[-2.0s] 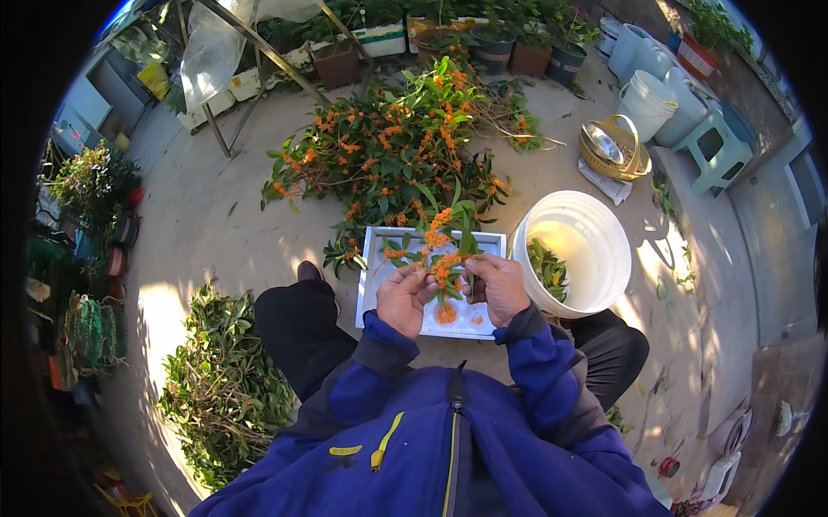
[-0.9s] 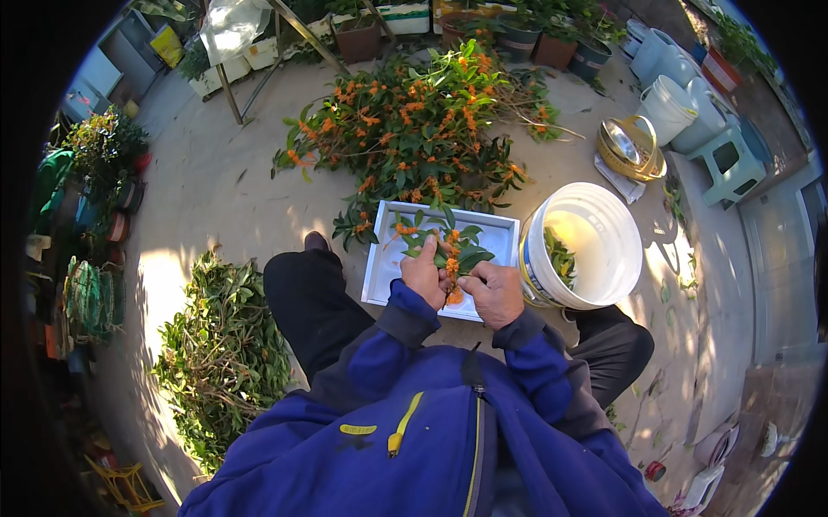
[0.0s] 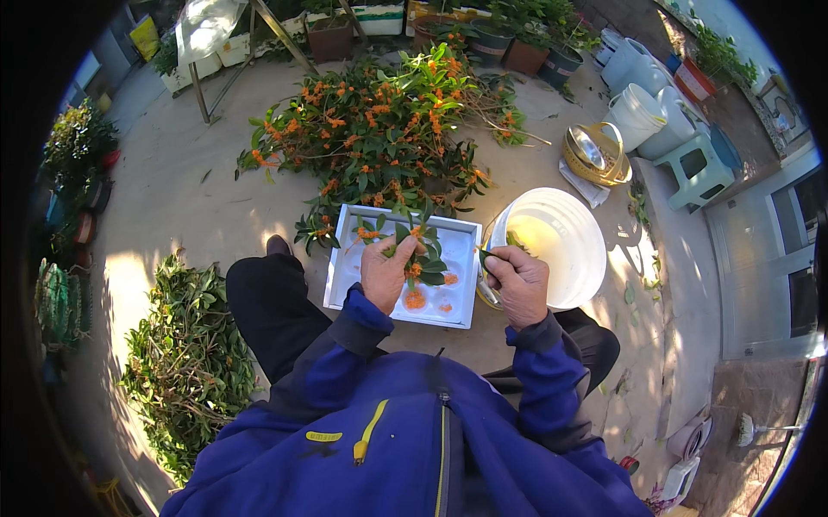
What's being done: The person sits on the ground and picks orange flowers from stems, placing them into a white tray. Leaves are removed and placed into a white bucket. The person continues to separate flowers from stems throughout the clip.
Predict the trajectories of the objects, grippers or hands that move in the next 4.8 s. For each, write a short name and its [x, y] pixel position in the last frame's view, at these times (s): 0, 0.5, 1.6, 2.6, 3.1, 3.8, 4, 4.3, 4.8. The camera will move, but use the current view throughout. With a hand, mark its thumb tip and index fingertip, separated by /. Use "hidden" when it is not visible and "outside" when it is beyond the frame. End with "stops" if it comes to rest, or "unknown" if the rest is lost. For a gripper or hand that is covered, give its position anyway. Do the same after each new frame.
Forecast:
osmanthus sprig with orange flowers: [417, 244] [428, 266] [428, 277] [393, 246] [434, 271] [409, 259] [400, 255] [395, 263] [420, 270]
small bunch of green leaves: [486, 258] [442, 261] [450, 268] [470, 281] [451, 275] [430, 302] [460, 285] [552, 259] hidden
left hand: [412, 238]/[421, 248] [429, 259]/[430, 254] [421, 253]/[426, 261] [385, 242]/[391, 247] [436, 272]/[437, 276] [411, 254]/[411, 256] [404, 250]/[403, 254] [386, 235]/[394, 249] [389, 223]/[407, 231]
right hand: [489, 261]/[485, 257] [442, 270]/[445, 268] [447, 293]/[450, 286] [463, 288]/[464, 295] [448, 279]/[448, 287] [424, 307]/[427, 312] [453, 291]/[450, 295] [548, 268]/[552, 262] [447, 276]/[450, 262]

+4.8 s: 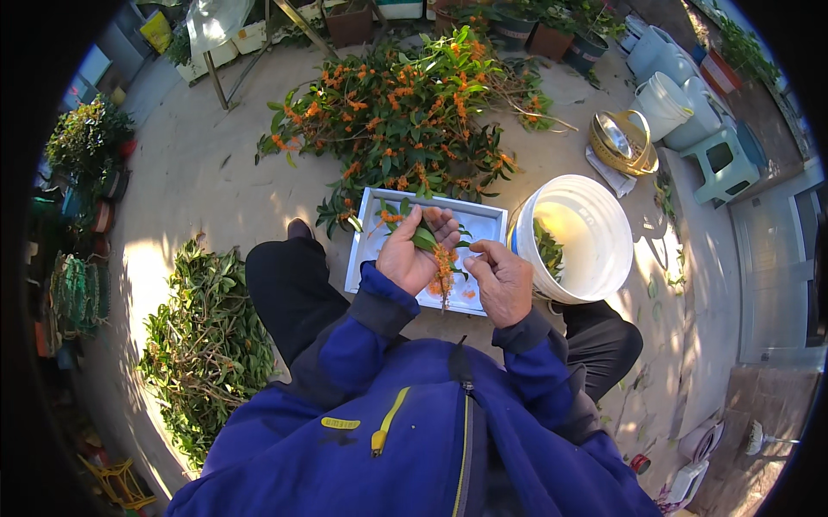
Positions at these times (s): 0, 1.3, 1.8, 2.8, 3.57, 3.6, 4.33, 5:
osmanthus sprig with orange flowers: [444, 257] [475, 250] [484, 250] [489, 250] [481, 257] [481, 257] [513, 258] [514, 278]
small bunch of dark green leaves: [424, 239] [453, 247] [468, 264] [475, 270] [470, 263] [470, 262] [457, 243] hidden
left hand: [412, 208]/[430, 217] [438, 234]/[447, 235] [458, 260]/[454, 260] [468, 272]/[468, 266] [461, 265]/[457, 263] [461, 266]/[457, 264] [449, 239]/[445, 237] [511, 268]/[492, 265]
right hand: [472, 264]/[475, 250] [484, 263]/[484, 268] [488, 262]/[487, 266] [497, 262]/[494, 261] [486, 247]/[479, 254] [485, 247]/[478, 254] [534, 250]/[529, 258] [522, 263]/[515, 269]

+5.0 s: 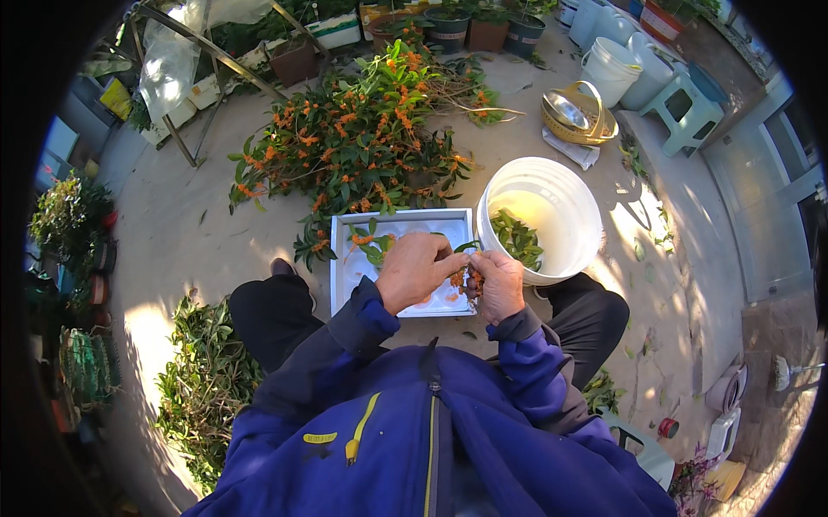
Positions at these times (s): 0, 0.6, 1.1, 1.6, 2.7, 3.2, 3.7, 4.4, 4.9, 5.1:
osmanthus sprig with orange flowers: [470, 270] [491, 257] [497, 270] [465, 249] [415, 229] [390, 237] [384, 244] [379, 242] [395, 244] [397, 244]
left hand: [461, 262]/[446, 263] [437, 281]/[425, 289] [538, 183]/[527, 162] [444, 292]/[453, 306] [421, 280]/[426, 284] [404, 274]/[404, 278] [394, 277]/[395, 281] [390, 276]/[394, 279] [397, 280]/[405, 282] [399, 280]/[406, 283]
right hand: [475, 255]/[470, 261] [516, 241]/[515, 249] [526, 255]/[521, 263] [486, 235]/[475, 239] [446, 239]/[441, 239] [421, 239]/[417, 239] [413, 246]/[410, 249] [424, 246]/[420, 240] [418, 244]/[409, 241] [419, 243]/[413, 243]

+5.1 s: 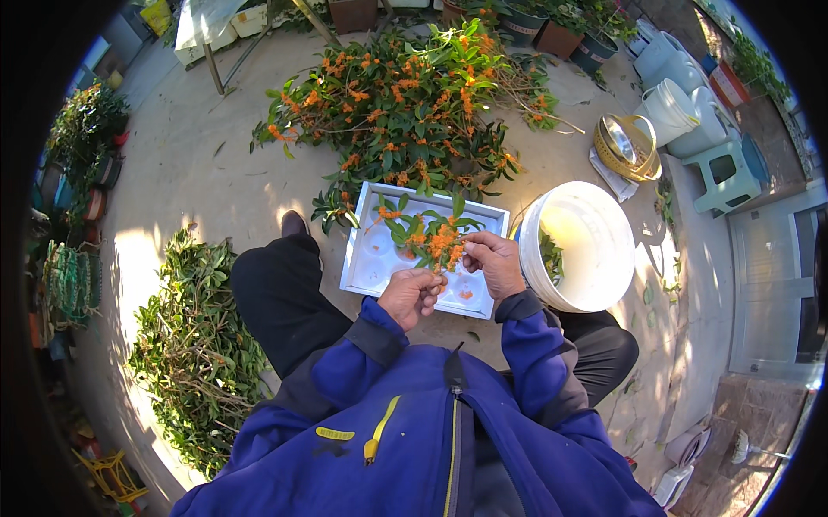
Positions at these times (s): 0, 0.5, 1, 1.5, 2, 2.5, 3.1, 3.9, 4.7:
osmanthus sprig with orange flowers: [445, 238] [440, 230] [427, 224] [431, 226] [437, 231] [424, 222] [439, 232] [440, 222] [439, 221]
left hand: [437, 277]/[444, 281] [445, 279]/[440, 285] [435, 270]/[431, 277] [437, 272]/[436, 279] [433, 270]/[439, 275] [432, 266]/[431, 270] [431, 268]/[437, 274] [434, 265]/[436, 270] [430, 259]/[438, 264]
right hand: [469, 244]/[462, 242] [467, 248]/[463, 251] [462, 243]/[457, 246] [454, 242]/[452, 250] [461, 250]/[458, 254] [456, 240]/[449, 249] [453, 254]/[455, 262] [442, 252]/[440, 256] [451, 251]/[446, 252]

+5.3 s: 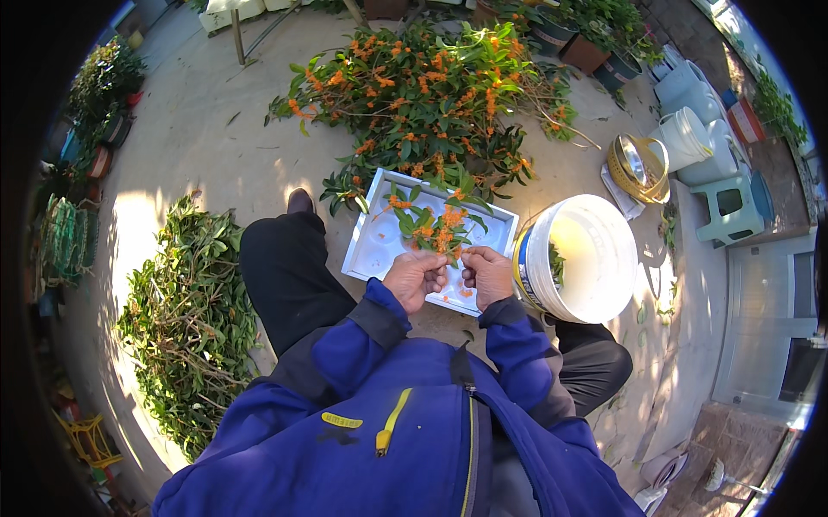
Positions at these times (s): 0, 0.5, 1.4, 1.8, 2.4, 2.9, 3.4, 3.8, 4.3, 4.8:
osmanthus sprig with orange flowers: [453, 218] [465, 219] [466, 223] [467, 225] [473, 223] [469, 222] [454, 227] [443, 220] [450, 225] [481, 225]
left hand: [441, 257]/[447, 261] [452, 263]/[451, 265] [446, 253]/[451, 258] [447, 255]/[448, 260] [451, 258]/[452, 265] [439, 247]/[432, 231] [450, 247]/[450, 250] [441, 242]/[445, 246] [444, 241]/[449, 235] [460, 271]/[457, 269]
right hand: [463, 258]/[463, 254] [464, 247]/[459, 249] [465, 254]/[461, 253] [464, 253]/[463, 255] [472, 250]/[471, 251] [471, 256]/[472, 254] [463, 263]/[465, 262] [452, 267]/[447, 276] [470, 264]/[468, 281] [477, 257]/[476, 268]

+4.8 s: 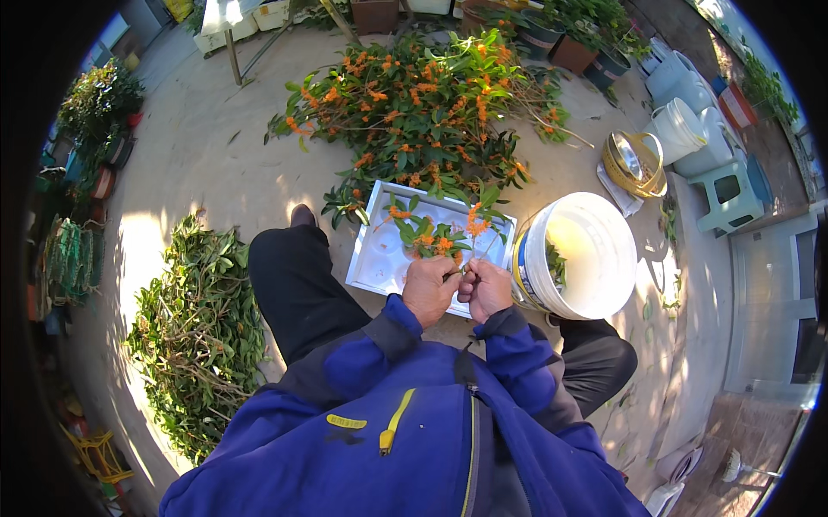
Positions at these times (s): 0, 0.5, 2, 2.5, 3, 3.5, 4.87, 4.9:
osmanthus sprig with orange flowers: [475, 227] [497, 236] [464, 237] [475, 263] [475, 262] [473, 262] [496, 253] [495, 253]
left hand: [457, 273]/[454, 272] [492, 225]/[505, 204] [461, 236]/[462, 245] [470, 261]/[470, 261] [470, 266]/[471, 266] [468, 266]/[467, 266] [463, 279]/[465, 275] [463, 282]/[466, 280]
right hand: [473, 259]/[472, 270] [477, 265]/[473, 274] [477, 289]/[475, 295] [497, 258]/[488, 264] [491, 268]/[489, 264] [493, 274]/[491, 269] [523, 264]/[523, 264] [522, 262]/[522, 262]

